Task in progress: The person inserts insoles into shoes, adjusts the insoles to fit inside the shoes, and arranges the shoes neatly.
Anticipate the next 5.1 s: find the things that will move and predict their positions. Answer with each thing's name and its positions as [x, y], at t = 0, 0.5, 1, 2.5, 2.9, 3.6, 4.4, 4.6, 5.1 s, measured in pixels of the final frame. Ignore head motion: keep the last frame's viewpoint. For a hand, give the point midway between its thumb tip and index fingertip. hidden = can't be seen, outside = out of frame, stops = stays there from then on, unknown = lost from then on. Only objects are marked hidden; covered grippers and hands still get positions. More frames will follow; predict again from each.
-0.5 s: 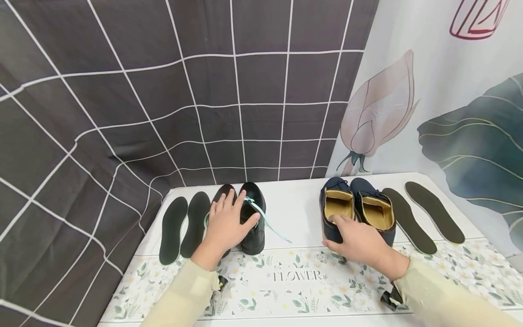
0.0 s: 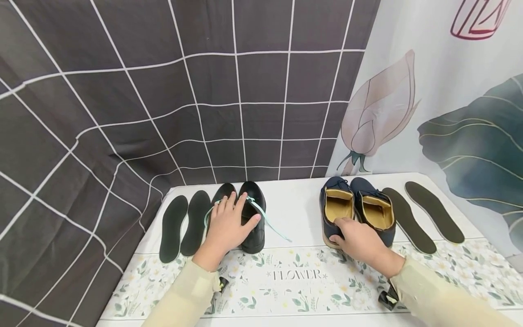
navy blue shoe with tan lining: [337, 211] [337, 211] [332, 208] [306, 218] [305, 226] [302, 230] stops
right hand: [337, 233] [337, 233] [337, 233] [312, 260] [309, 266] [308, 269] [306, 266] [308, 262] [343, 235]

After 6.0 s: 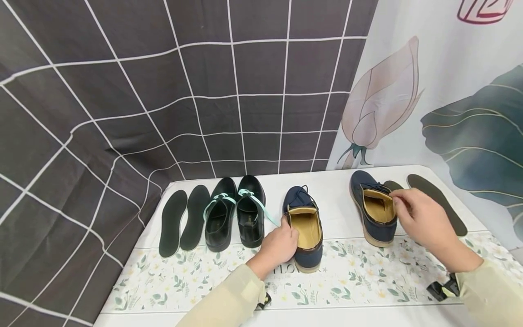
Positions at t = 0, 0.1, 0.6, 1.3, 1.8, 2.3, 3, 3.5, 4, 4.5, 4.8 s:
dark olive insole: [394, 188] [394, 188] [394, 188] [402, 208] [400, 207] [400, 207] [407, 213] [413, 216] [419, 216] [414, 214] [392, 226]
right hand: [399, 200] [404, 197] [418, 200] [405, 210] [406, 209] [406, 208] [408, 208] [416, 216] [424, 214] [417, 210] [398, 215]

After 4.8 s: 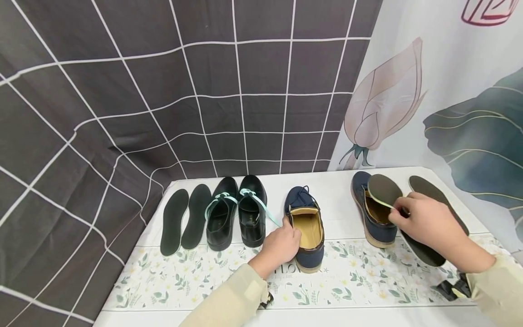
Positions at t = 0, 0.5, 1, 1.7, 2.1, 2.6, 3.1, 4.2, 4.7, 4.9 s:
dark olive insole: [404, 220] [363, 243] [339, 253] [330, 248] [323, 247] [313, 242] [309, 239] [305, 232] stops
right hand: [400, 216] [359, 238] [334, 250] [329, 245] [324, 243] [316, 241] [317, 255] [312, 246] [315, 252] [317, 251]

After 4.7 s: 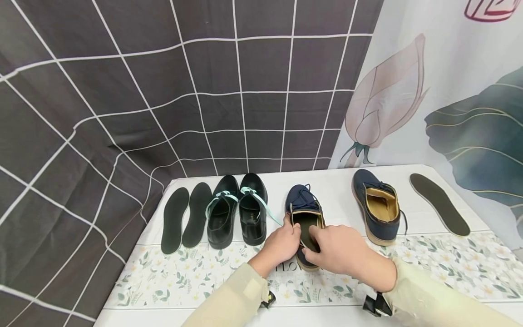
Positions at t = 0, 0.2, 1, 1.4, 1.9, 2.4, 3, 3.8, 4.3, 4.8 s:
navy blue shoe with tan lining: [305, 225] [305, 225] [305, 224] [305, 224] [306, 225] [306, 224] [305, 224] [310, 222] [322, 212] [333, 208]
dark olive insole: [307, 232] [306, 230] [303, 223] [304, 224] [306, 230] [306, 231] [307, 231] [312, 228] [325, 218] [335, 212]
left hand: [296, 218] [296, 217] [296, 217] [296, 217] [296, 217] [295, 218] [297, 218] [294, 218] [304, 214] [318, 216]
right hand: [316, 251] [319, 249] [310, 233] [310, 238] [309, 257] [309, 259] [310, 267] [317, 260] [331, 252] [342, 242]

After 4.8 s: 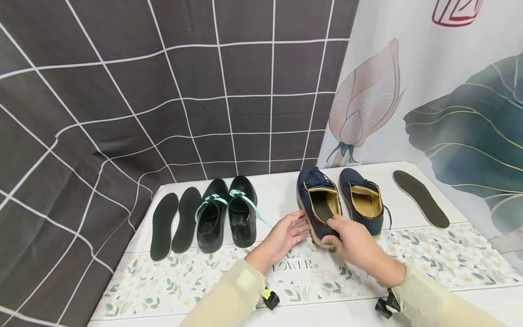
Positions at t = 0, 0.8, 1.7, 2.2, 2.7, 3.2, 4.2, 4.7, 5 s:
navy blue shoe with tan lining: [320, 206] [331, 204] stops
navy blue shoe with tan lining: [363, 201] [363, 201] [363, 201] [363, 199] [363, 200] [365, 196] [341, 186] [321, 198] [305, 209]
dark olive insole: [322, 210] [332, 206] stops
left hand: [306, 215] [299, 225] [291, 228] [287, 230] [284, 232] [283, 233] [283, 231] [287, 225] [286, 219]
right hand: [329, 239] [337, 228] [350, 220] [365, 226] [367, 230] [371, 227] [355, 232] [335, 250] [320, 259]

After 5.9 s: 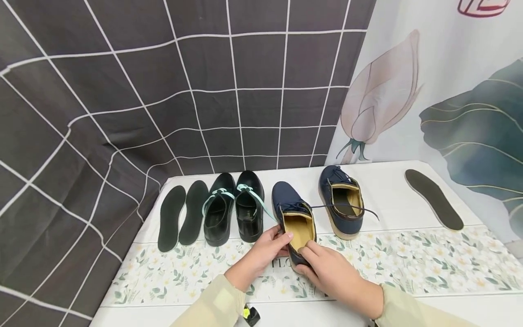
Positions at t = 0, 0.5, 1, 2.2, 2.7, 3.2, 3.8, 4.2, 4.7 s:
left hand: [295, 230] [290, 225] [285, 218] stops
right hand: [301, 266] [302, 263] [299, 262] [295, 259] [303, 251] [342, 225] [392, 199] [414, 197] [434, 200]

